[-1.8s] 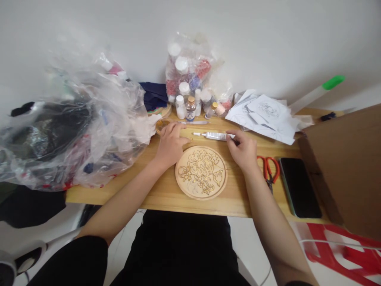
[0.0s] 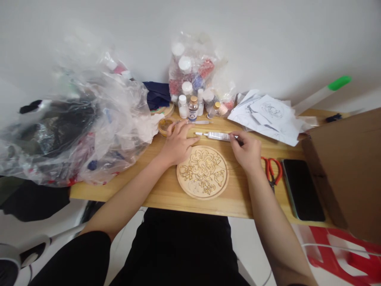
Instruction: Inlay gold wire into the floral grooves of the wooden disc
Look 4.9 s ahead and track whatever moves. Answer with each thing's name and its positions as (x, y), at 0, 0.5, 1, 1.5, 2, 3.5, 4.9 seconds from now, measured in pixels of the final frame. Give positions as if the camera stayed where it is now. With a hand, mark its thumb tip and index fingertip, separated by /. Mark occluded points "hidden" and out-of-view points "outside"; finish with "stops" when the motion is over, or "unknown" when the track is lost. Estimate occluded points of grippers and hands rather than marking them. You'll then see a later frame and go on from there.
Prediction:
short piece of gold wire: hidden hidden hidden hidden hidden (182, 222) (193, 229)
black tweezers: (239, 141) (241, 140) (239, 168) (244, 206) (204, 280) (193, 232) (212, 237)
left hand: (189, 144)/(199, 140) (180, 133)/(187, 128) (176, 149)/(179, 153) (167, 246)/(165, 252) (195, 276)/(199, 276) (182, 207)/(173, 221) (189, 223)/(188, 239)
right hand: (231, 136)/(227, 136) (233, 136)/(230, 135) (236, 173)/(229, 170) (232, 206)/(234, 209) (187, 276)/(186, 277) (188, 228)/(188, 231) (196, 232)/(194, 236)

